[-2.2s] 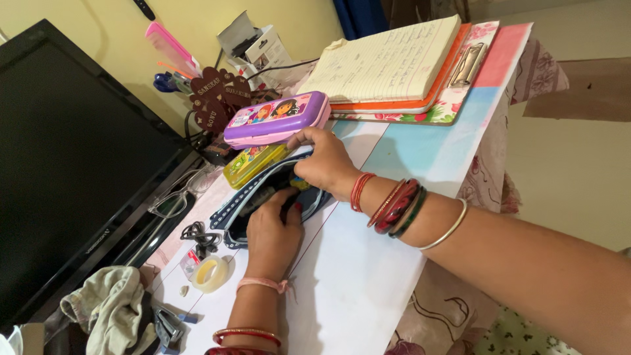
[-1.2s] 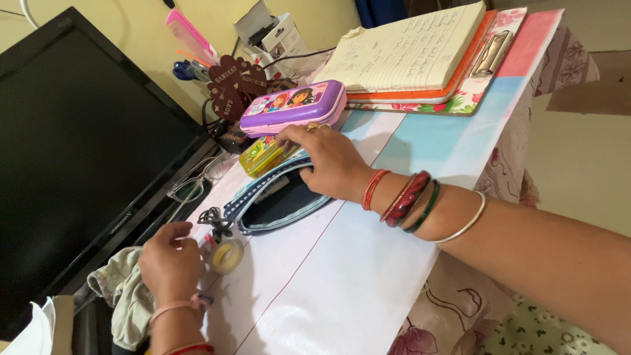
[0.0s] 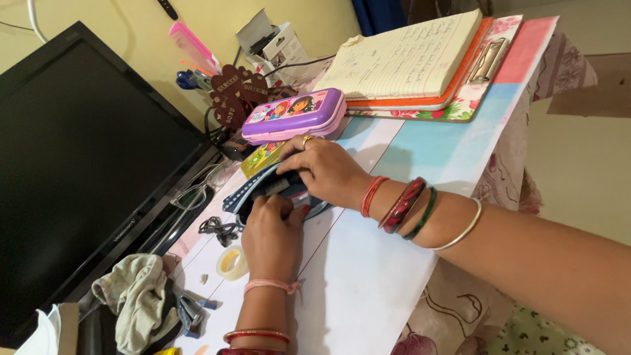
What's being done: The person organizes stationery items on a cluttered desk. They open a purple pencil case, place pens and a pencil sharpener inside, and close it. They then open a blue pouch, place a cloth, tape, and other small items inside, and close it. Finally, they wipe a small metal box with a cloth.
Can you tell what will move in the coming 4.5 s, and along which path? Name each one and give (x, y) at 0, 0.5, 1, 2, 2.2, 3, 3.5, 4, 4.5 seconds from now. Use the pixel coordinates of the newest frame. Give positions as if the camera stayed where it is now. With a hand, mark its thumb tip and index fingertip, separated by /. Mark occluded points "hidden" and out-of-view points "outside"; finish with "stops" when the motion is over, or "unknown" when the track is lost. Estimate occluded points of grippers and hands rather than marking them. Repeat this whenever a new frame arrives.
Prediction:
blue zippered pouch: (271, 189) (268, 192) (274, 198) (276, 197) (281, 195) (281, 187) (282, 184) (278, 188) (305, 186)
coiled black cable: (218, 230) (218, 230) (213, 225) (189, 184) (270, 183) (268, 193) hidden hidden hidden
small red and clear box: (301, 201) (297, 190) (297, 189) (296, 187) (296, 187) (296, 187) (296, 187) (296, 184) (296, 180)
left hand: (301, 209)/(289, 212) (294, 209)/(295, 203) (227, 228)/(206, 220) (191, 196)/(209, 209) (264, 197)/(273, 212) (276, 192)/(265, 185) (289, 201)/(275, 195) (301, 196)/(301, 186) (287, 194)/(282, 174)
right hand: (301, 169)/(281, 172) (303, 171)/(285, 175) (303, 171)/(286, 175) (304, 169)/(285, 172) (304, 167)/(283, 166) (305, 164)/(286, 164) (299, 168)/(294, 154) stops

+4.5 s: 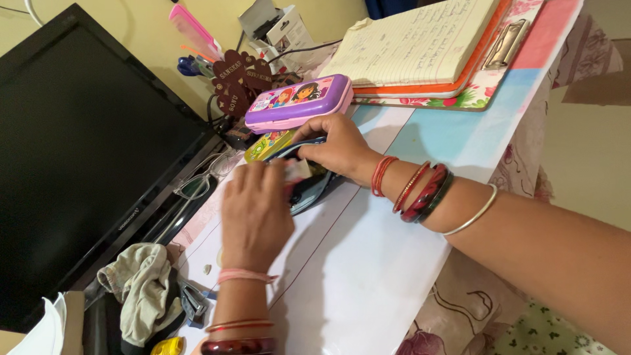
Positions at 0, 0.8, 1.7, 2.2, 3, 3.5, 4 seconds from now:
blue zippered pouch: (306, 177) (278, 185) (282, 183) (280, 182) (290, 179) (282, 183) (283, 178)
clear tape roll: (231, 252) (230, 250) (272, 221) (273, 261) (273, 261) (275, 240) (296, 186)
small red and clear box: (296, 172) hidden (198, 250) stops
left hand: (287, 186)/(281, 165) (254, 246)/(222, 245) (284, 234)/(268, 216) (262, 251)/(267, 220) (275, 184)/(281, 173) (291, 239)/(269, 218) (296, 202)/(281, 196)

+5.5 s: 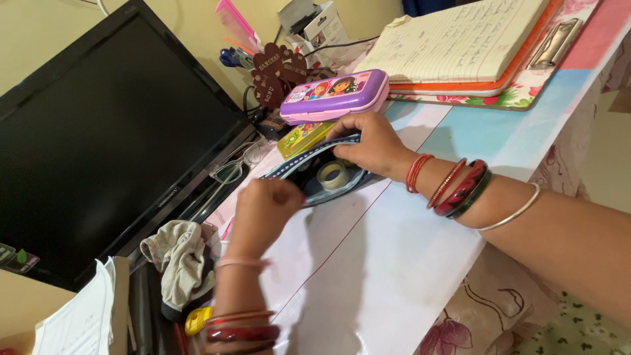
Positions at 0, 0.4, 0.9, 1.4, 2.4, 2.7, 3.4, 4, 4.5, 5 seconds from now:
yellow measuring tape roll: (198, 319) (222, 291) (253, 253) (288, 211) (298, 176) stops
small round grey metal box: hidden hidden (228, 350) (228, 350) (228, 350) (228, 350) (285, 210) hidden hidden (308, 166)
left hand: (299, 203)/(294, 200) (235, 211)/(233, 204) (210, 290)/(211, 287) (290, 221)/(288, 202) (271, 203)/(276, 203) (246, 323)/(235, 299) (299, 218)/(286, 209) (321, 181)/(309, 177) (301, 167)/(294, 178) (301, 180)/(298, 159)

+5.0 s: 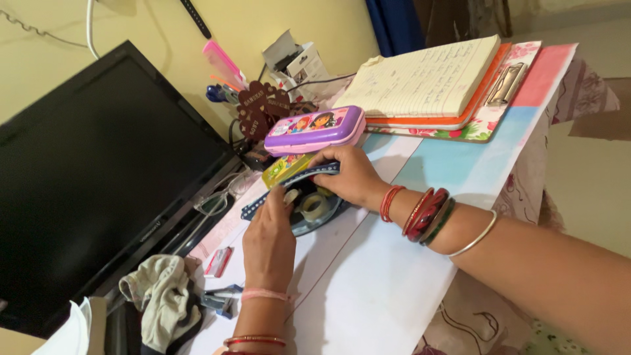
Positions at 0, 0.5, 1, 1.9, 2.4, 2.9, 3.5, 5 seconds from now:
blue zippered pouch: (301, 197) (297, 196) (297, 201) (301, 170) (322, 147) (321, 142) (311, 157) (305, 189)
grey cloth with black trim: (161, 299) (161, 299) (161, 299) (101, 262) (64, 271) (171, 284) stops
left hand: (284, 210)/(281, 189) (298, 210)/(299, 195) (297, 219)/(299, 214) (71, 276)/(39, 269) (31, 289)/outside (236, 214)/(239, 193) (317, 201)/(318, 192) (269, 165)/(268, 155)
right hand: (314, 180)/(313, 169) (311, 175)/(315, 168) (312, 179)/(315, 168) (335, 137)/(342, 138) (356, 122)/(362, 127) (357, 116)/(362, 123) (347, 129)/(354, 128) (326, 151)/(335, 150)

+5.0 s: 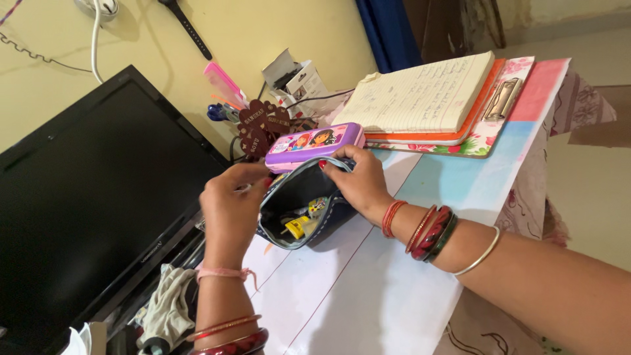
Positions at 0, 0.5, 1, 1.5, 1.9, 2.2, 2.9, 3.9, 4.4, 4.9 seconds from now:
blue zippered pouch: (304, 204) (292, 215) (294, 234) (304, 251) (310, 257) (310, 253) (304, 255) (286, 275) stops
left hand: (267, 183)/(265, 172) (246, 231)/(259, 229) (245, 234)/(249, 236) (251, 233)/(255, 231) (256, 232)/(258, 228) (245, 228)/(246, 226) (236, 223)/(237, 222) (242, 224)/(242, 220) (237, 220)/(238, 216) (239, 218)/(238, 216)
right hand: (323, 166)/(332, 164) (311, 181)/(316, 174) (305, 215)/(303, 206) (266, 209)/(263, 207) (253, 212)/(262, 219) (255, 209)/(260, 214) (258, 193)/(261, 196) (251, 216)/(248, 217) (253, 208)/(250, 208) (257, 218)/(251, 219)

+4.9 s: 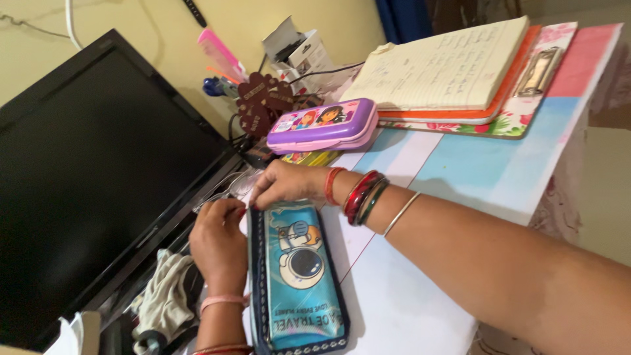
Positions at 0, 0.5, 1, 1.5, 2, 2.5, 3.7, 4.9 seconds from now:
blue zippered pouch: (296, 274) (288, 232) (273, 234) (264, 215) (279, 202) (285, 204) (268, 222) (286, 196)
left hand: (240, 208)/(239, 206) (233, 215)/(238, 210) (220, 209)/(226, 202) (191, 226)/(198, 225) (190, 246)/(192, 246) (184, 248)/(183, 238) (188, 228)/(177, 228) (219, 238)/(224, 231)
right hand: (260, 207)/(253, 208) (274, 163)/(272, 164) (249, 202)/(236, 197) (249, 180)/(254, 181) (217, 230)/(225, 214) (210, 243)/(209, 228) (215, 224)/(219, 213) (236, 177)/(235, 174)

